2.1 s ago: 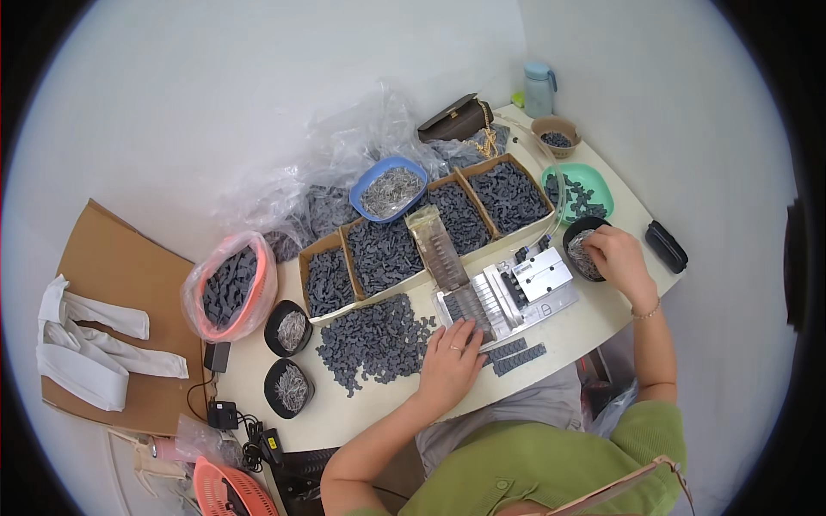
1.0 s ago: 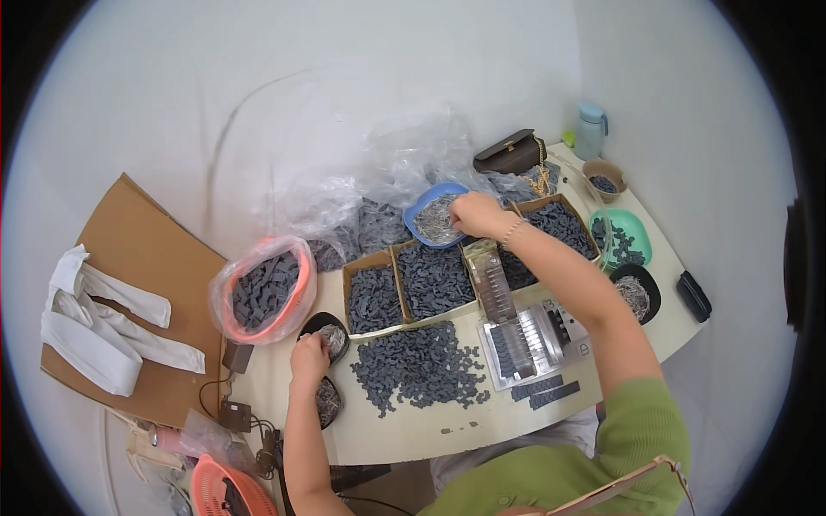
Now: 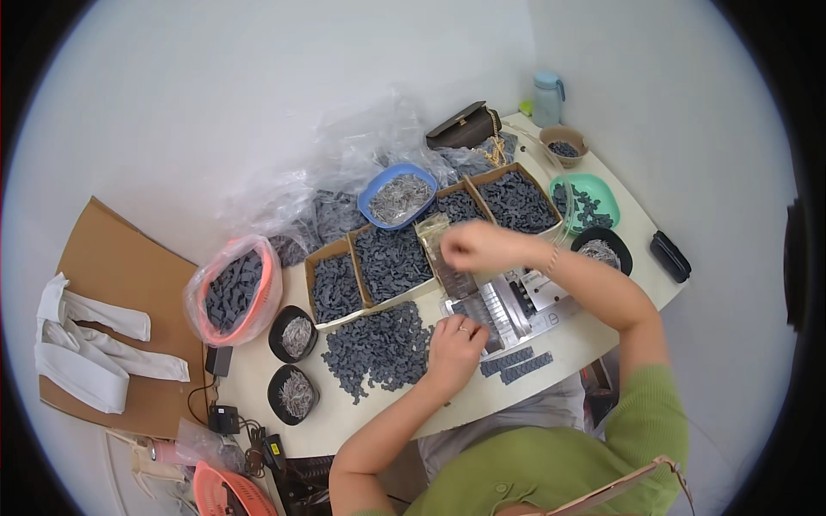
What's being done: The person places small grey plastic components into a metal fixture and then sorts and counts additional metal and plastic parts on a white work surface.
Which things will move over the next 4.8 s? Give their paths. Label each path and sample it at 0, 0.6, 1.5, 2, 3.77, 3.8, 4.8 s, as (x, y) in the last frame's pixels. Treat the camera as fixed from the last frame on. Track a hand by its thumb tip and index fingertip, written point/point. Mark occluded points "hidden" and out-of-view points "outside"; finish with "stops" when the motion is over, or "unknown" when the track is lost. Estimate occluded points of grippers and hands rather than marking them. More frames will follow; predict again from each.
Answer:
hinged translucent fixture lid: (441, 258) (441, 258) (441, 258) (441, 258) (447, 259) (453, 272) (467, 302)
left hand: (479, 340)/(484, 332) (467, 338)/(460, 310) (477, 354)/(478, 322) (461, 342)/(459, 314) (439, 330)/(429, 308) (436, 330)/(427, 307) (462, 354)/(461, 336)
right hand: (451, 260)/(452, 257) (487, 313)/(478, 305) (495, 321)/(480, 300) (500, 325)/(482, 310) (443, 248)/(439, 224) (452, 265)/(446, 241) (473, 284)/(463, 262)

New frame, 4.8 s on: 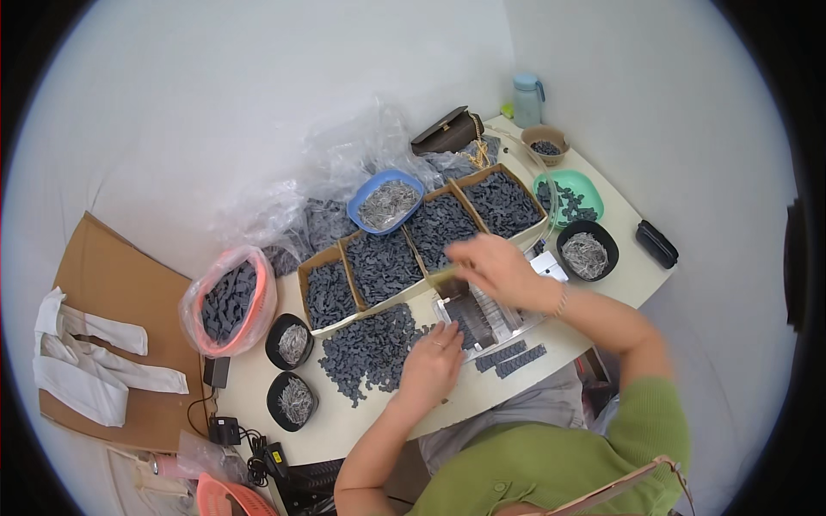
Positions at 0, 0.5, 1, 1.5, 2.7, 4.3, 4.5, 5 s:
hinged translucent fixture lid: (460, 299) (436, 258) stops
left hand: (457, 352)/(455, 334) (467, 349)/(462, 345) (253, 285)/(243, 277) (340, 294)/(337, 291) (473, 365)/(479, 352) (473, 342)/(465, 336) (477, 358)/(466, 338) (413, 339)/(405, 336)
right hand: (464, 282)/(453, 261) (497, 199)/(491, 193) (509, 212)/(505, 207) (495, 292)/(488, 286) (480, 340)/(470, 334) (478, 320)/(468, 314) (481, 326)/(474, 320) (472, 335)/(465, 330)

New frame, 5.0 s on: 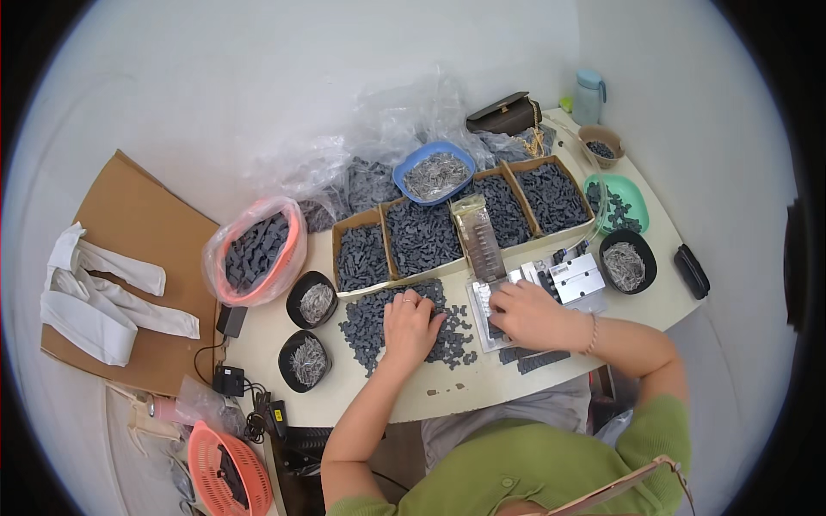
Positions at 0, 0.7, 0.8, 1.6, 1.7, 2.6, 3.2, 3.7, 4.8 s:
left hand: (439, 316)/(432, 311) (462, 332)/(465, 323) (473, 321)/(472, 316) (489, 321)/(491, 310) (485, 320)/(486, 308) (466, 366)/(464, 352) (460, 334)/(462, 328) (479, 326)/(489, 303) (480, 298)/(479, 292)
right hand: (500, 323)/(494, 317) (494, 304)/(489, 300) (500, 311)/(497, 304) (506, 343)/(504, 331) (507, 346)/(504, 334) (482, 365)/(479, 348) (492, 317)/(492, 304) (569, 273)/(568, 253) (539, 284)/(527, 272)

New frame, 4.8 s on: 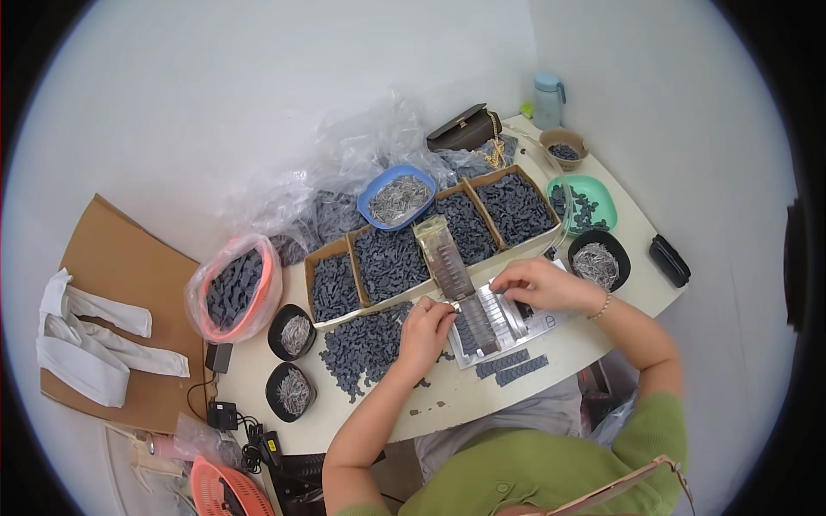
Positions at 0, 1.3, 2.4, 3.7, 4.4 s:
left hand: (453, 316)/(452, 310) (292, 391)/(288, 387) (482, 344)/(481, 337) (298, 346)/(295, 344) (309, 327)/(303, 330)
right hand: (509, 296)/(495, 286) (556, 257)/(551, 249) (546, 299)/(547, 294) (460, 267)/(453, 251) (419, 207)/(418, 202)

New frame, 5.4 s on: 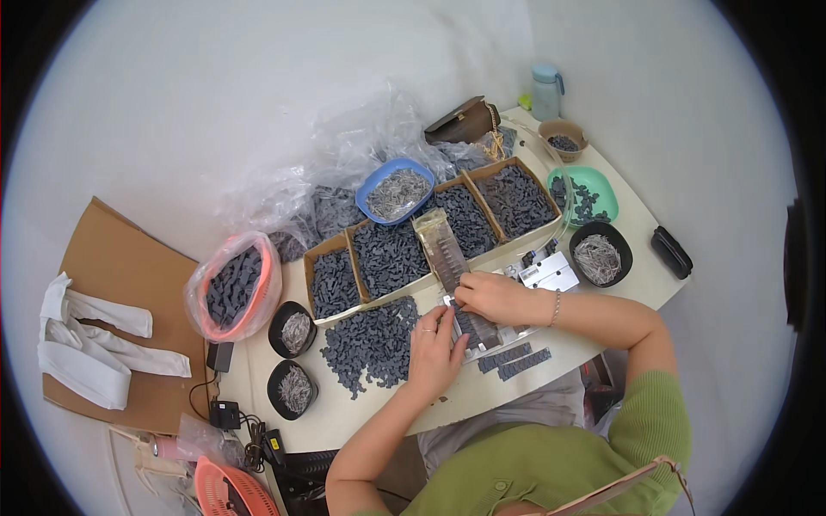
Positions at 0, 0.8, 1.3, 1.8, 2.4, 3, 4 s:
hinged translucent fixture lid: (441, 249) (441, 249) (441, 249) (441, 249) (441, 249) (441, 249) (469, 304)
left hand: (466, 340)/(453, 310) (468, 309)/(465, 303) (462, 321)/(462, 305) (484, 349)/(471, 315) (495, 363)/(480, 323) (484, 363)/(467, 323) (439, 351)/(437, 335)
right hand: (469, 311)/(466, 301) (484, 311)/(482, 301) (488, 302)/(477, 294) (492, 310)/(477, 300) (503, 328)/(487, 314) (502, 326)/(490, 318) (469, 297)/(462, 280)

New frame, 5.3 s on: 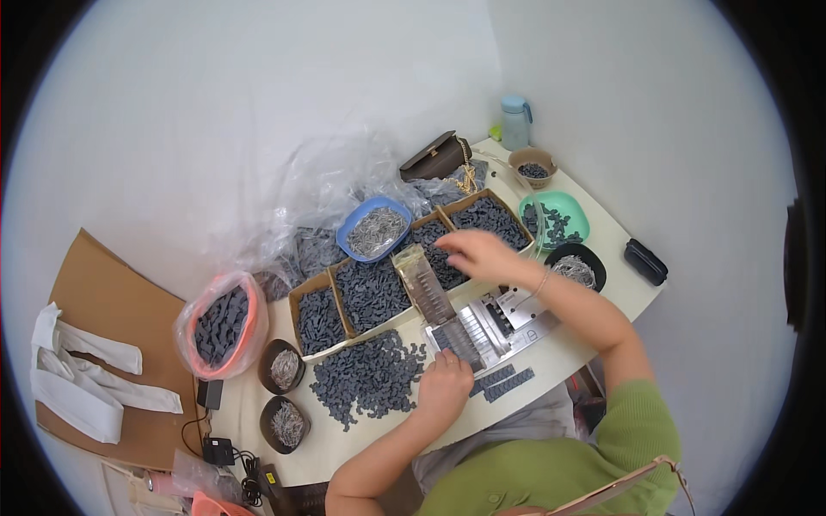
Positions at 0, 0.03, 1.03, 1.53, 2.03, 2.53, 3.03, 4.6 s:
left hand: (457, 374)/(454, 366) (457, 374)/(453, 367) (331, 320)/(331, 313) (385, 339)/(379, 334) (457, 395)/(463, 372) (385, 325)/(383, 319) (380, 302)/(379, 297) (403, 362)/(404, 353)
right hand: (451, 261)/(439, 243) (461, 252)/(452, 239) (466, 313)/(455, 306) (472, 363)/(463, 360) (474, 354)/(464, 350) (479, 379)/(474, 372) (461, 267)/(454, 265) (428, 372)/(423, 362)

